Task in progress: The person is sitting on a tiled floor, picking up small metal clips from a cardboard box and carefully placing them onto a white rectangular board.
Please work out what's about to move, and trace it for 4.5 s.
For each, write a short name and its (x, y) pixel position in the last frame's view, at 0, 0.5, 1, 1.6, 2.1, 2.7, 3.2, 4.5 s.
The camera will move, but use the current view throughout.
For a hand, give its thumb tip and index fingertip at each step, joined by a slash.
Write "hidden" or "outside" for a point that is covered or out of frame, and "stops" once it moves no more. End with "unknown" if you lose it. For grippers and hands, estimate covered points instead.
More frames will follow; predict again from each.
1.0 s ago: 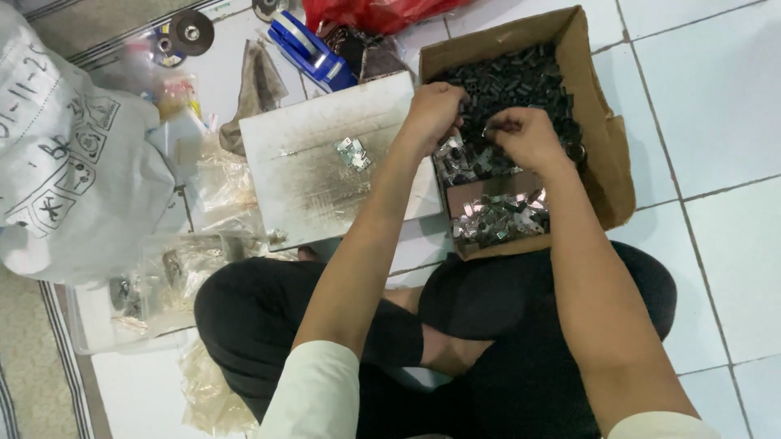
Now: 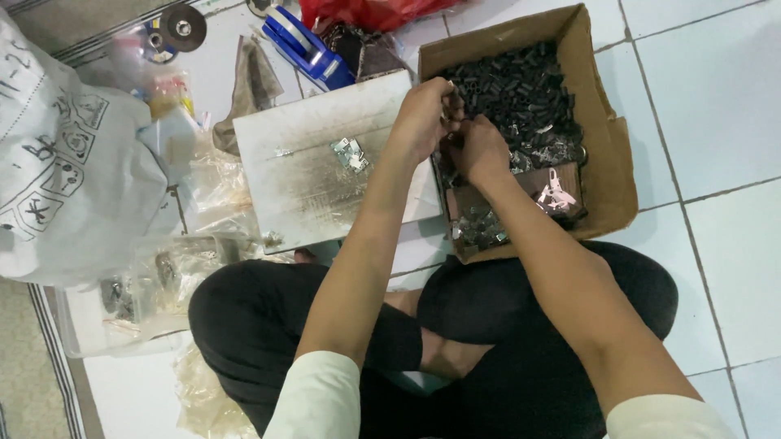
bunch of small metal clips: (449, 107) (455, 102) (473, 123) (473, 110) (449, 104) (454, 112) (483, 124) (358, 156)
small metal clip: hidden hidden hidden hidden hidden (491, 103) (507, 117) hidden
left hand: (450, 94)/(456, 100) (455, 99)/(462, 104) (465, 93)/(479, 107) (490, 74)/(473, 95) (455, 65)/(463, 87) (461, 77)/(466, 89) (461, 91)/(489, 97) (354, 183)/(347, 145)
right hand: (448, 144)/(456, 134) (487, 123)/(492, 126) (486, 128)/(485, 104) (482, 132)/(479, 136) (452, 129)/(455, 124) (498, 104)/(501, 96) (500, 121)/(506, 105) (370, 177)/(363, 139)

